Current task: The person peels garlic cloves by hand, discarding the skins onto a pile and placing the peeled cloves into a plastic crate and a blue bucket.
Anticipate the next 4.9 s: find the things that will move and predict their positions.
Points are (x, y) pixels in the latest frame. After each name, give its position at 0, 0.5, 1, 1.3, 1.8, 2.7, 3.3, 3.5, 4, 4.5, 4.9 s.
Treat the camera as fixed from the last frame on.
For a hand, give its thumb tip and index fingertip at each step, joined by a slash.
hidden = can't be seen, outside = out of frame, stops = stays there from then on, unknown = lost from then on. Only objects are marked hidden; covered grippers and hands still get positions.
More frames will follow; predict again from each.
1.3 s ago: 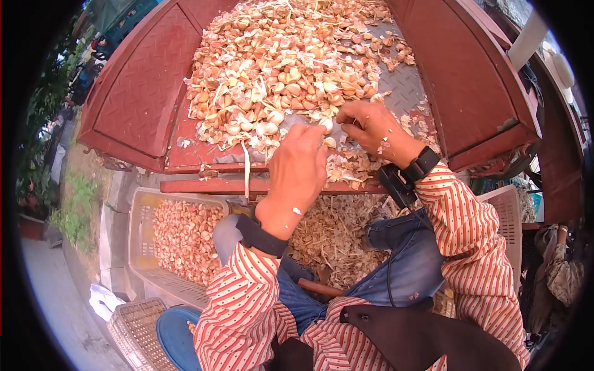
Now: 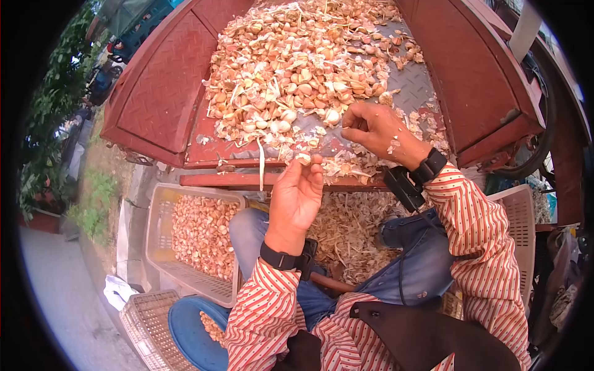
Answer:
small pale garlic clove: (303, 159) (267, 182) hidden hidden hidden hidden hidden hidden hidden hidden hidden
cream garlic clove: hidden hidden hidden hidden hidden hidden hidden (312, 165) (309, 172) (199, 198) hidden
left hand: (294, 160)/(305, 156) (258, 183)/(271, 181) (160, 311)/(163, 313) outside outside/(179, 369) (198, 211)/(204, 206) (321, 157)/(323, 149) (300, 157)/(316, 157) (295, 163)/(313, 162) (189, 197)/(193, 191) (276, 171)/(293, 166)
right hand: (348, 134)/(354, 127) (367, 112)/(369, 110) (390, 121)/(396, 117) (357, 129)/(353, 122) (354, 118)/(352, 115) (370, 109)/(369, 103) (324, 170)/(315, 155) (320, 168)/(322, 154) (314, 170)/(320, 174) (364, 125)/(368, 123) (350, 132)/(351, 127)

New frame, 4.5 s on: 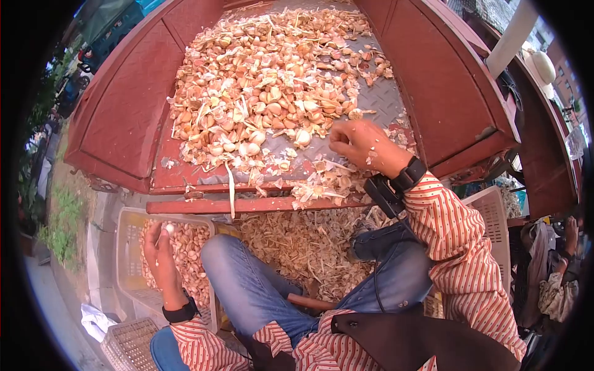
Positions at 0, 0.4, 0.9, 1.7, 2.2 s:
round garlic clove with papery skin: (355, 115) (355, 115) (355, 115) (333, 134) (312, 153)
left hand: (159, 228)/(162, 221) (252, 201)/(268, 193) (283, 198)/(296, 197) outside (106, 337)/(109, 321)
right hand: (337, 146)/(340, 143) (323, 154)/(323, 148) (327, 137)/(327, 128) (339, 125)/(340, 117) (315, 165)/(311, 146)

